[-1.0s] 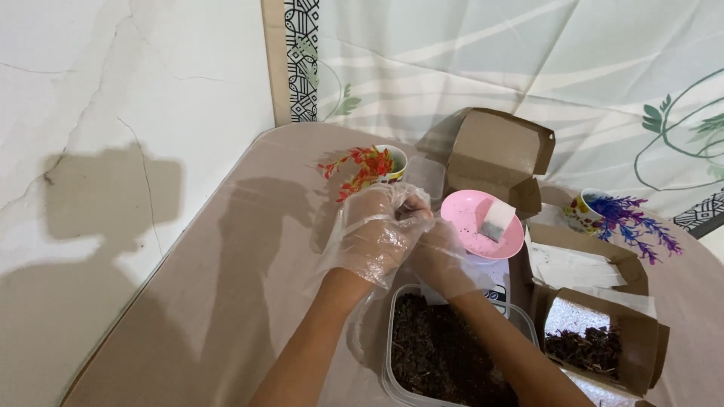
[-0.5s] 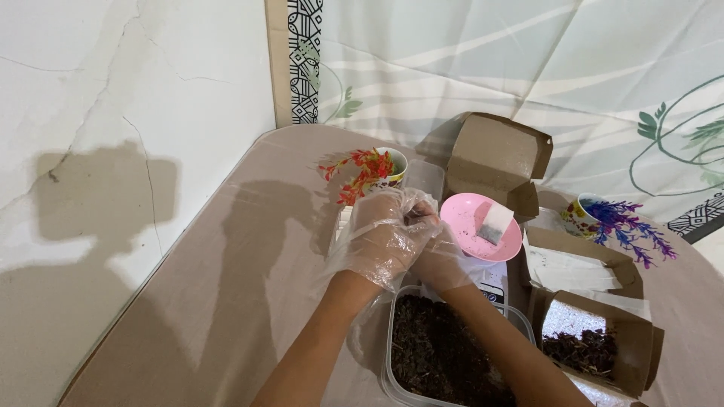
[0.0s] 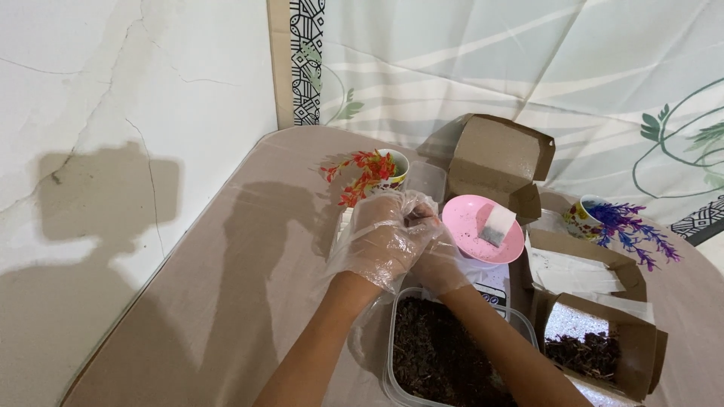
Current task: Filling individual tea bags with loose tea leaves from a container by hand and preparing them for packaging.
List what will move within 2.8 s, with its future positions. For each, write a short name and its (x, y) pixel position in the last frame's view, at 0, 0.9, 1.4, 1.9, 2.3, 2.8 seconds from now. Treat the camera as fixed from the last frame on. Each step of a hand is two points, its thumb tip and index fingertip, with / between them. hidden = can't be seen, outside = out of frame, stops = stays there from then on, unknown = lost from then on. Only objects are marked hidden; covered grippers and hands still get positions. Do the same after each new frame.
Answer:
empty white tea bag: hidden hidden hidden hidden (535, 248) (550, 239)
left hand: (432, 222)/(431, 220) (429, 219)/(430, 217) (431, 221)/(433, 220) (451, 237)/(447, 254) (491, 252)/(478, 264) (488, 262)/(480, 277)
right hand: (411, 208)/(410, 211) (406, 222)/(402, 226) (428, 239)/(426, 245) (523, 280)/(514, 274) (517, 267)/(533, 243) (559, 245)/(558, 257)

